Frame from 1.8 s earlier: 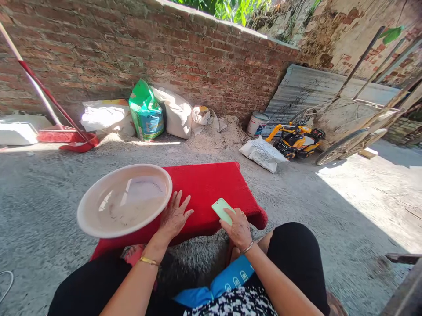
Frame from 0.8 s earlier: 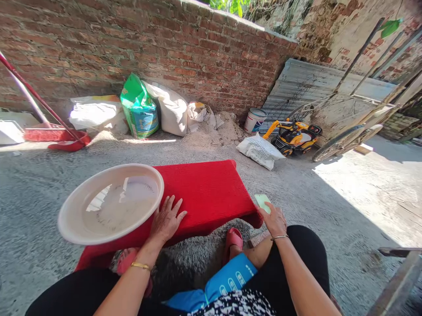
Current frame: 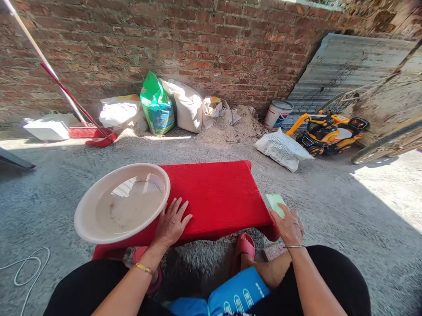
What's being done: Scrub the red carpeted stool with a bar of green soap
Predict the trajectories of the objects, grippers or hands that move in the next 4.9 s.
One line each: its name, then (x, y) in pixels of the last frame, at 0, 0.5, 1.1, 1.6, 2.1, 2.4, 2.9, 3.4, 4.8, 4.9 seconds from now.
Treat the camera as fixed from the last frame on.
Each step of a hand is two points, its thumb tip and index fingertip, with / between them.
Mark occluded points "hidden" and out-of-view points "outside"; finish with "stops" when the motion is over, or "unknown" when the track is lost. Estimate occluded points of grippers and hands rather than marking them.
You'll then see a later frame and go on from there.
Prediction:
light green soap-shaped scrubbing block: (277, 205) (255, 197) (230, 197) (243, 189) (262, 187) (241, 185) (258, 184) (226, 183) (224, 177) (230, 176)
right hand: (272, 208)/(278, 203) (253, 203)/(257, 197) (228, 205)/(231, 196) (241, 196)/(244, 189) (258, 191)/(264, 187) (238, 190)/(242, 185) (254, 187)/(260, 184) (226, 190)/(229, 182) (225, 184)/(227, 177) (231, 183)/(233, 176)

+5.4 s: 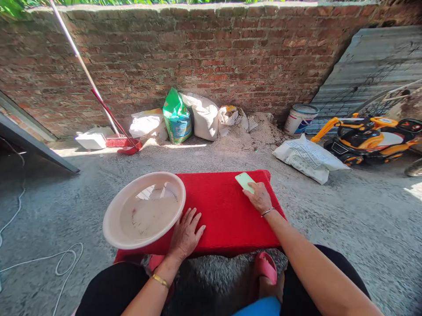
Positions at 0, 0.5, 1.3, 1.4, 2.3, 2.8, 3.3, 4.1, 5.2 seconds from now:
light green soap-shaped scrubbing block: (245, 183) (274, 181) (271, 176) (244, 174) (293, 184) (234, 205) (236, 208) (230, 212) (281, 211)
right hand: (244, 190)/(247, 184) (270, 184)/(277, 183) (267, 180)/(273, 179) (243, 181)/(248, 177) (291, 188)/(297, 187) (234, 216)/(235, 208) (235, 219)/(241, 212) (230, 223)/(238, 219) (277, 220)/(287, 222)

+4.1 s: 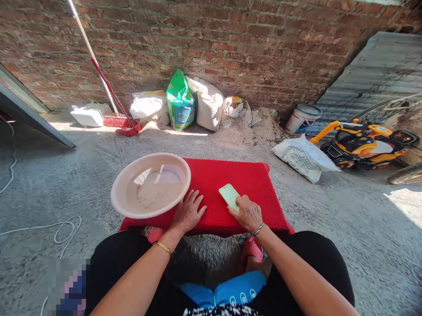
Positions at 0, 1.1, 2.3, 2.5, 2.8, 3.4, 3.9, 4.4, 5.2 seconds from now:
light green soap-shaped scrubbing block: (230, 197) (276, 200) (249, 200) (248, 203) (298, 209) (278, 209) (256, 207) (293, 219) (263, 230)
right hand: (229, 207)/(237, 204) (272, 207)/(281, 210) (249, 208)/(255, 209) (248, 213)/(254, 214) (292, 214)/(301, 219) (275, 217)/(282, 219) (255, 217)/(262, 216) (290, 224)/(297, 231) (257, 239)/(265, 242)

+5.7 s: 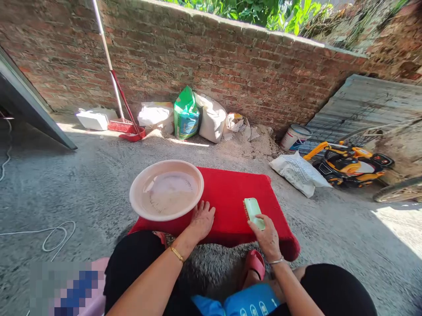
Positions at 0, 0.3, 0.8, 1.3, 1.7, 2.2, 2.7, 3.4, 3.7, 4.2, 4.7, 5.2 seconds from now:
light green soap-shaped scrubbing block: (255, 213) (230, 201) (231, 198) (274, 206) (247, 198) (255, 205) (264, 210) (279, 216) (260, 205) (217, 181) (218, 173) (218, 168)
left hand: (212, 215)/(213, 210) (212, 218)/(212, 216) (213, 219)/(214, 216) (213, 220)/(214, 216) (216, 221)/(214, 215) (216, 221)/(214, 215) (216, 222)/(214, 214) (216, 222)/(215, 214) (219, 227)/(219, 217) stops
right hand: (250, 220)/(255, 218) (231, 210)/(233, 204) (230, 205)/(233, 200) (269, 210)/(275, 209) (245, 204)/(249, 200) (254, 211)/(258, 207) (262, 216)/(267, 212) (274, 222)/(279, 221) (257, 211)/(261, 209) (216, 188)/(220, 185) (216, 178)/(221, 176) (216, 174)/(220, 171)

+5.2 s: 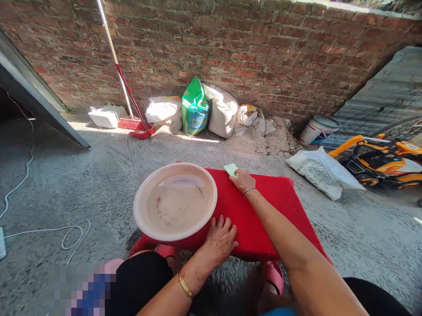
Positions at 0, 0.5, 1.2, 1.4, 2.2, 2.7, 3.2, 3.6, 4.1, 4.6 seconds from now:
light green soap-shaped scrubbing block: (231, 170) (312, 189) (297, 195) (260, 197) (290, 196) (322, 206) (292, 202) (276, 197) (285, 202) (292, 212)
left hand: (237, 244)/(235, 227) (235, 242)/(235, 227) (244, 265)/(250, 234) (237, 254)/(250, 232) (243, 256)/(251, 233) stops
right hand: (230, 177)/(234, 173) (306, 192)/(313, 193) (295, 200)/(296, 200) (261, 208)/(262, 202) (287, 202)/(290, 200) (316, 210)/(322, 211) (292, 211)/(296, 208) (274, 206)/(277, 202) (284, 210)/(286, 206) (294, 221)/(293, 217)

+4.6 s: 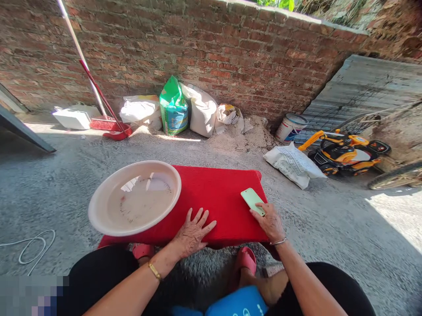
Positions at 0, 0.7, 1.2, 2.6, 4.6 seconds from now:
light green soap-shaped scrubbing block: (253, 201) (276, 201) (254, 203) (262, 204) (216, 215)
left hand: (208, 244)/(216, 223) (209, 244)/(216, 223) (209, 244)/(216, 222) (208, 246)/(217, 224) outside
right hand: (254, 209)/(256, 206) (271, 207)/(276, 206) (254, 212)/(256, 208) (260, 211)/(264, 208) (209, 225)/(220, 221)

